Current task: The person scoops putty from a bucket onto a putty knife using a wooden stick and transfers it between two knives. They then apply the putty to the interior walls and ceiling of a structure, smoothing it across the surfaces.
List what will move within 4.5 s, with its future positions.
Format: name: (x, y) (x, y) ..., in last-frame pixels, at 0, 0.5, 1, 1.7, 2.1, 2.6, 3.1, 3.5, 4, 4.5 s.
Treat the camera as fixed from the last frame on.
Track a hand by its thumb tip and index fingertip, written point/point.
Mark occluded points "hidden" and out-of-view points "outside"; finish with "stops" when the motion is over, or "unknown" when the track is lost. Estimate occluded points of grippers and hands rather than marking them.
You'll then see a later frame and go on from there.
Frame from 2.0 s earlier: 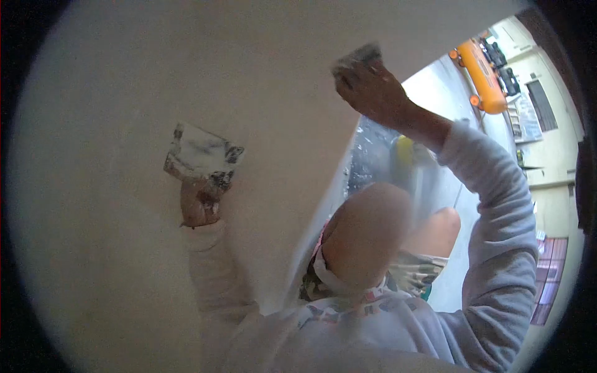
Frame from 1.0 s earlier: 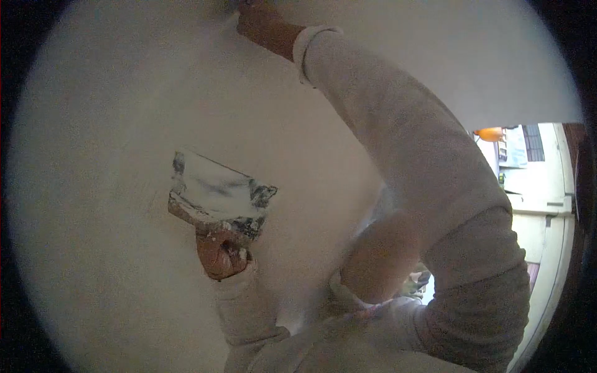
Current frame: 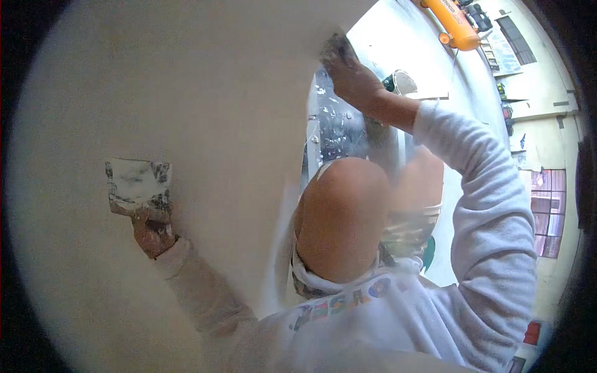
wide putty knife with wooden grip: (139, 187) (140, 188) (128, 211) (117, 236) (116, 231) (121, 217) (247, 125) (197, 133) (102, 218) (128, 203)
smaller metal putty knife: (336, 47) (214, 45) (101, 53) (126, 41) (145, 34) (289, 61) (359, 74) (308, 124) (119, 61) (130, 51)
left hand: (146, 212)/(140, 193) (149, 220)/(141, 187) (135, 241)/(132, 224) (142, 271)/(126, 259) (139, 269)/(124, 252) (124, 245)/(118, 222) (246, 164)/(232, 124) (216, 197)/(190, 155) (100, 242)/(104, 220) unknown
right hand: (346, 80)/(341, 67) (230, 83)/(213, 79) (116, 69)/(114, 66) (105, 67)/(94, 62) (165, 68)/(156, 64) (304, 94)/(296, 85) (364, 97)/(357, 70) (331, 132)/(298, 118) (131, 76)/(123, 74) unknown

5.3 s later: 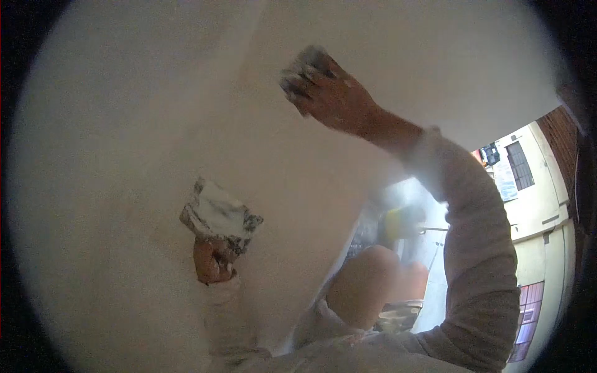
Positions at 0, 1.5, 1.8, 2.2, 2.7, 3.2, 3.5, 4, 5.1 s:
wide putty knife with wooden grip: (220, 215) hidden (228, 213) (354, 230) (482, 222) (434, 232) (427, 225) stops
smaller metal putty knife: (305, 69) hidden hidden (448, 236) (444, 223) (455, 225) (471, 230) (486, 230) (494, 240)
wooden stick: (433, 229) (433, 229) (433, 229) (433, 229) (430, 232) (436, 232) (449, 236) (463, 227) (464, 231)

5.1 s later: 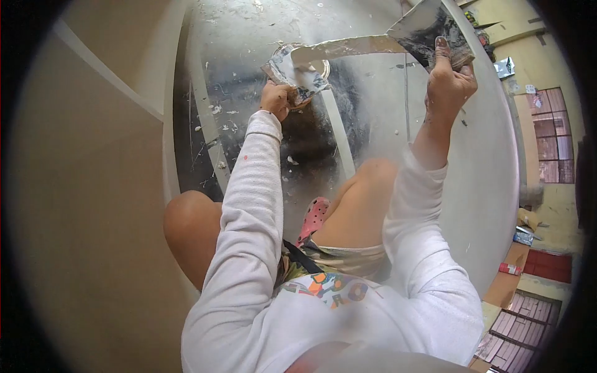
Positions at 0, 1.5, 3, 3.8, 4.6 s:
wide putty knife with wooden grip: (294, 75) (311, 49) (296, 95) (129, 248) (121, 266)
smaller metal putty knife: (431, 35) (393, 78) (367, 81) (173, 249) (62, 209)
wooden stick: (359, 45) (362, 126) (343, 79) (343, 79) hidden
left hand: (293, 86)/(288, 76) (317, 92)/(310, 72) (295, 153)/(290, 97) (143, 250)/(122, 246) (132, 279)/(129, 273)
right hand: (440, 40)/(443, 43) (397, 89)/(391, 80) (372, 112)/(392, 91) (196, 239)/(181, 234) (73, 210)/(69, 215)

